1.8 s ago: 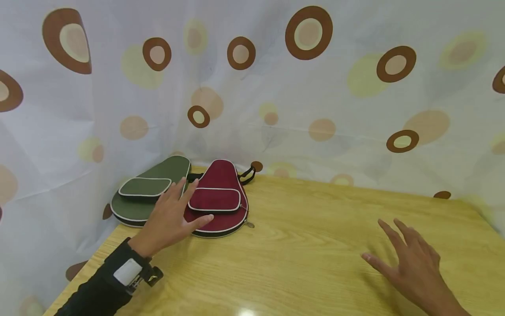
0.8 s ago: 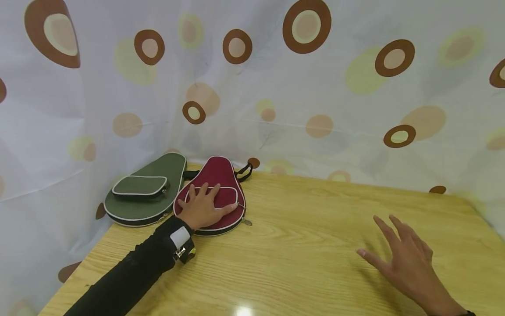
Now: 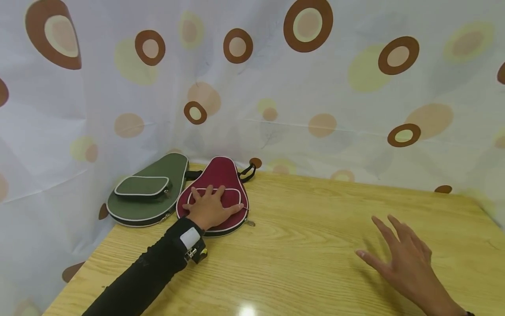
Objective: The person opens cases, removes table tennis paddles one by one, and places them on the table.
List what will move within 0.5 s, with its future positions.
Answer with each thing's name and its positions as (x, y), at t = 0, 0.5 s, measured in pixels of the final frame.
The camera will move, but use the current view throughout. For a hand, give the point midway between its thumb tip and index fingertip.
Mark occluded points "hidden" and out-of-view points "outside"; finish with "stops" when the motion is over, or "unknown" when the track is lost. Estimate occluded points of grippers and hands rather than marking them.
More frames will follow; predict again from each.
maroon zippered paddle case with white piping: (215, 197) (231, 201)
left hand: (239, 194) (255, 197)

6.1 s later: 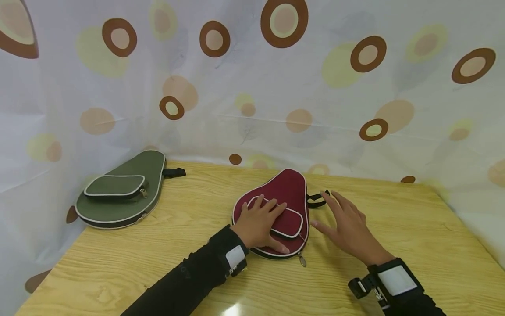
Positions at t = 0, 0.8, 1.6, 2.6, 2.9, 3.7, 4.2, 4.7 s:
maroon zippered paddle case with white piping: (275, 215) (277, 215) (279, 216) (281, 217) (284, 216) (287, 217) stops
left hand: (290, 223) (277, 220) (275, 218) (260, 212) (258, 209) stops
right hand: (320, 206) (303, 187) (293, 186) (301, 194) (304, 196) (310, 201) (311, 202) (295, 196)

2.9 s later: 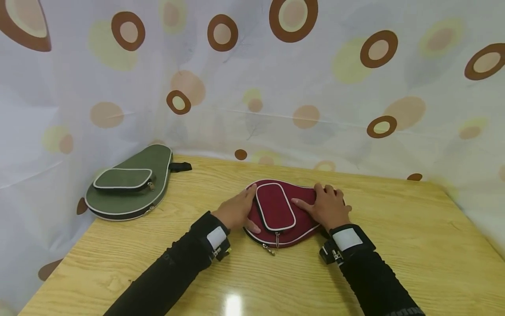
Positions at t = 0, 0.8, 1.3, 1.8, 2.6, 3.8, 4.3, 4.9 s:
left hand: (263, 205) (264, 201) (264, 201) (263, 203) (262, 240) (251, 231) (257, 238) (257, 236)
right hand: (309, 193) (315, 198) (316, 199) (300, 193) (300, 193) (295, 195) (279, 200) (274, 205)

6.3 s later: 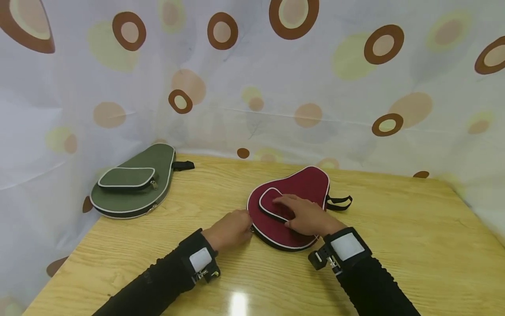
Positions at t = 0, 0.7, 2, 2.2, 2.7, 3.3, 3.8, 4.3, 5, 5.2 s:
left hand: (254, 229) (254, 231) (255, 231) (255, 233) (256, 233) (261, 237) stops
right hand: (283, 209) (281, 204) (293, 207) (293, 208) (287, 208) (277, 211) (283, 221) (293, 227) (285, 214) (291, 208)

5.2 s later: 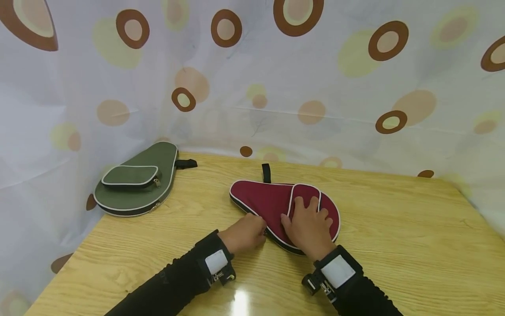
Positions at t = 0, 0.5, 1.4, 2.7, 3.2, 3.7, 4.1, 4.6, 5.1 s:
maroon zippered paddle case with white piping: (290, 214) (289, 215) (293, 213) (298, 207) (299, 208) (298, 208) (295, 208) (302, 214) (305, 217)
left hand: (266, 235) (266, 234) (257, 229) (269, 253) (275, 261) (264, 247) (270, 243) (280, 249) (281, 255)
right hand: (294, 207) (294, 208) (301, 208) (303, 198) (295, 201) (291, 200) (290, 201) (298, 207) (300, 210)

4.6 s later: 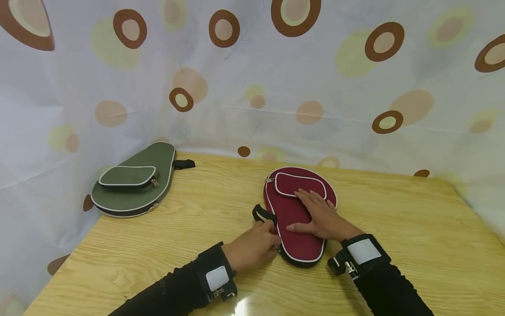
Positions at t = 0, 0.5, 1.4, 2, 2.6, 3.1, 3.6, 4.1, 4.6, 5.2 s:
maroon zippered paddle case with white piping: (300, 213) (303, 216) (303, 217) (298, 207) (287, 210) (272, 215) (267, 220) (267, 219) hidden hidden
left hand: (279, 249) (279, 255) (309, 237) (303, 226) (285, 217) (235, 201) (245, 212) (263, 218) unknown
right hand: (296, 206) (298, 209) (331, 207) (318, 183) (271, 185) (253, 213) (255, 222) (261, 222) (292, 210) (310, 221)

